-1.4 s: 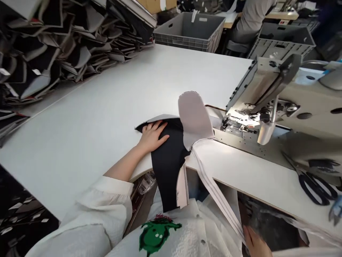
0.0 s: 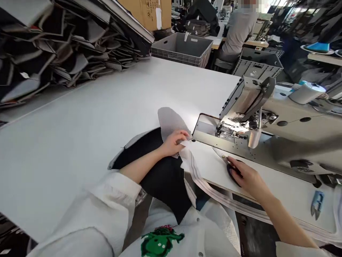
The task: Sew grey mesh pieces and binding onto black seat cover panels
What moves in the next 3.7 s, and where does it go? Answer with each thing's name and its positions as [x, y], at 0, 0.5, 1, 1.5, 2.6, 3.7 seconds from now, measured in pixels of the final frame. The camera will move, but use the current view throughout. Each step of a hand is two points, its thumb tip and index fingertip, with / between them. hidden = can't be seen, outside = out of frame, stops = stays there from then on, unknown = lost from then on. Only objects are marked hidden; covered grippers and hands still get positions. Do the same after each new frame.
black panel with grey mesh pieces: [160, 166] [158, 165] [159, 164] [160, 162] [152, 162] [150, 136]
black-handled scissors: [230, 166] [201, 164] [231, 164] [259, 193] hidden hidden
white binding strip: [219, 198] [221, 194] [233, 208] [233, 208] hidden hidden
left hand: [188, 142]/[186, 144] [189, 146]/[188, 147] [187, 139]/[187, 142] [186, 136]/[185, 142] [147, 141]/[141, 144] outside
right hand: [233, 168]/[227, 156] [200, 161]/[194, 154] [228, 165]/[226, 157] [265, 198]/[257, 182] [220, 151]/[216, 148] [155, 132]/[152, 123]

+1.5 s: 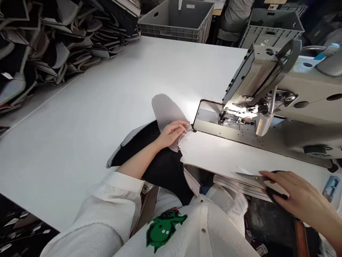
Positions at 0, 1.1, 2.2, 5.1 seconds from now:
black panel with grey mesh pieces: [159, 157] [153, 156] [149, 129] [172, 142]
left hand: [185, 128]/[185, 134] [146, 135]/[139, 139] outside [33, 202]/[43, 183]
right hand: [272, 186]/[264, 170] [224, 140]/[219, 138] [153, 124]/[149, 115] [178, 138]/[171, 127]

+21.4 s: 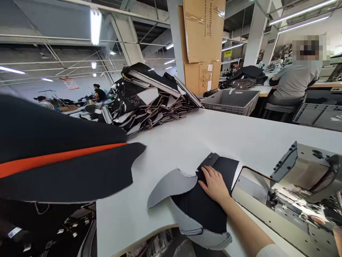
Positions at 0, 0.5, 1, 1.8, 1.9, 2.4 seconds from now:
black panel with grey mesh pieces: [200, 200] outside [244, 218] outside outside outside
quilted black panel with orange stripe: [152, 160] [175, 174] [195, 169] [194, 178] [194, 178] [200, 179]
right hand: [201, 180]/[203, 170] [204, 200]/[196, 195] [235, 253]/[227, 230] [239, 254]/[234, 235] [241, 256]/[237, 237] outside/[246, 243]

